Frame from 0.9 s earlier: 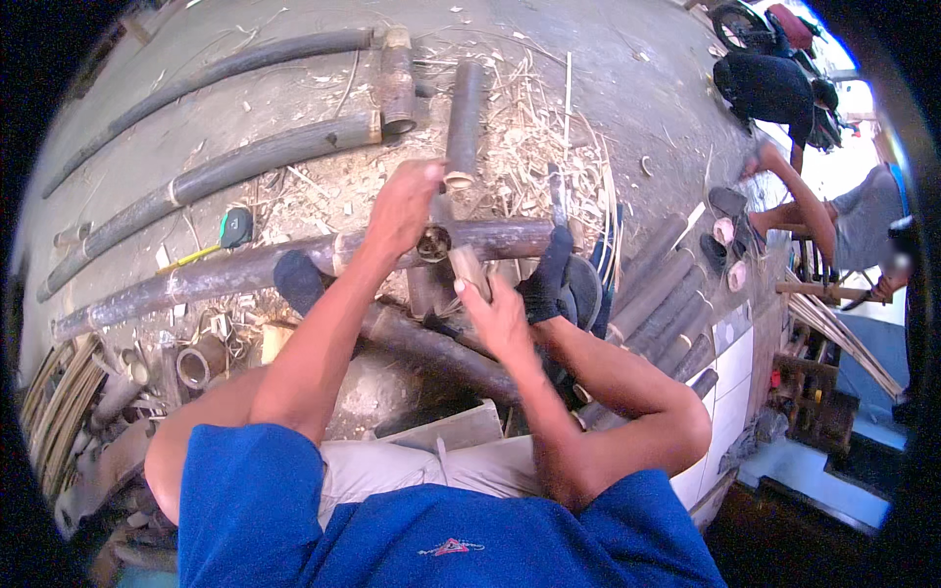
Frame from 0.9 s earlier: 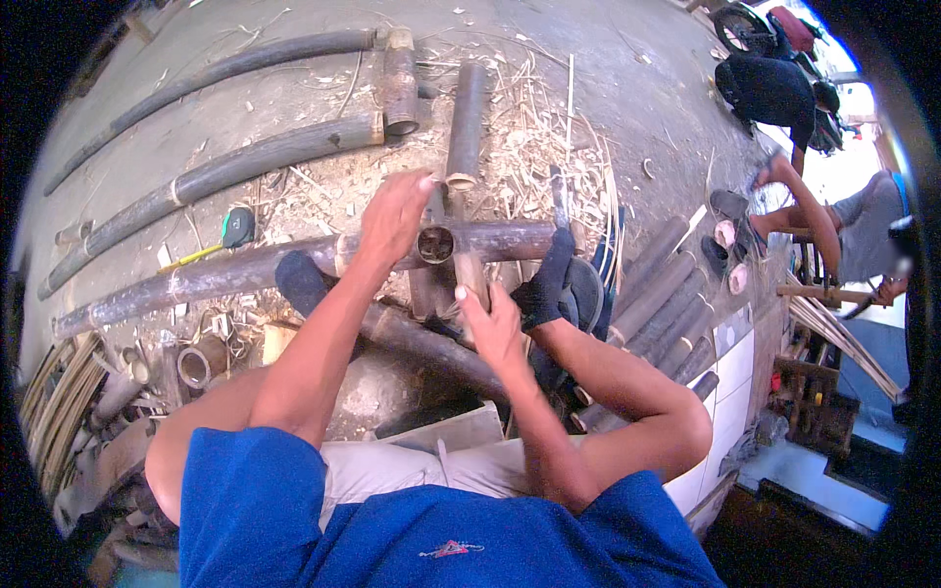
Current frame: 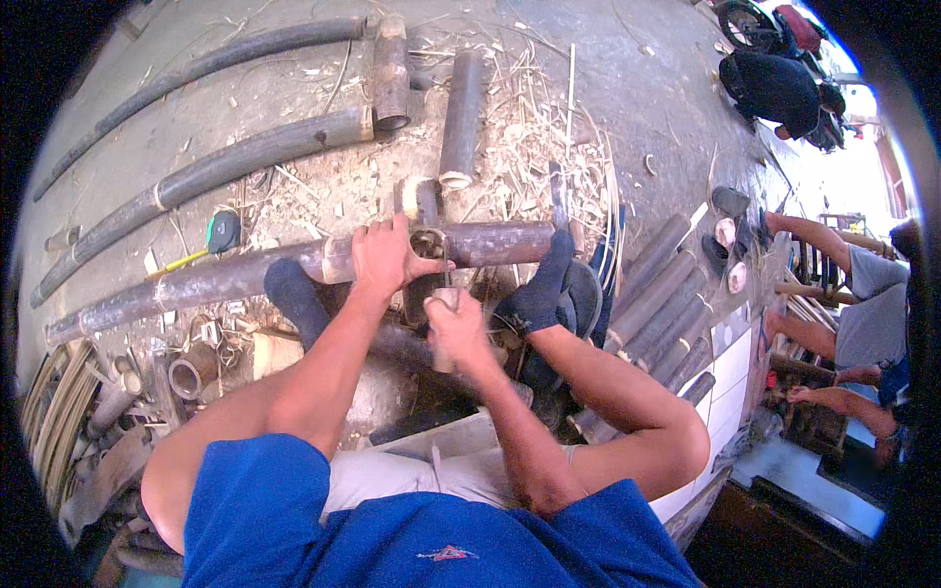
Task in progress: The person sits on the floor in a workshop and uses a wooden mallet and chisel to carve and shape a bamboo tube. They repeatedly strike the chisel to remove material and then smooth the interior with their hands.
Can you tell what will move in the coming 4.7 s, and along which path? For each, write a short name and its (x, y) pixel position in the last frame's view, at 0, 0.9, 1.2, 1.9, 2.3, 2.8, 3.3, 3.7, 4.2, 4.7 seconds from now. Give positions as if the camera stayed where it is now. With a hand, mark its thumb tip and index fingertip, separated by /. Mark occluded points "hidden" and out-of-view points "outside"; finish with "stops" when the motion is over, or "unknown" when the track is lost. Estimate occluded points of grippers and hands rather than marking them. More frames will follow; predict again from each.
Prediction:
wooden-handled chisel: (445, 306) (433, 291) (507, 192) (480, 162) (480, 162) (480, 162) (480, 162) (480, 162) (480, 162) hidden
carving knife with wooden handle and thin blade: hidden hidden hidden hidden hidden hidden (578, 233) (578, 233) (577, 228) (470, 234)
left hand: (444, 271)/(399, 228) (409, 275)/(389, 233) (413, 279)/(391, 232) (409, 280)/(393, 226) (412, 279)/(395, 226) (400, 246)/(381, 225) (252, 192)/(237, 181) (202, 280)/(193, 263) (210, 303)/(201, 286) (373, 274)/(403, 214)
right hand: (429, 302)/(435, 302) (436, 249)/(425, 262) (497, 182)/(500, 183) (472, 328)/(486, 318) (456, 344)/(474, 337) (469, 346)/(487, 338) (455, 312)/(467, 304) (575, 229)/(580, 235) (573, 225)/(584, 239) (501, 242)/(484, 255)

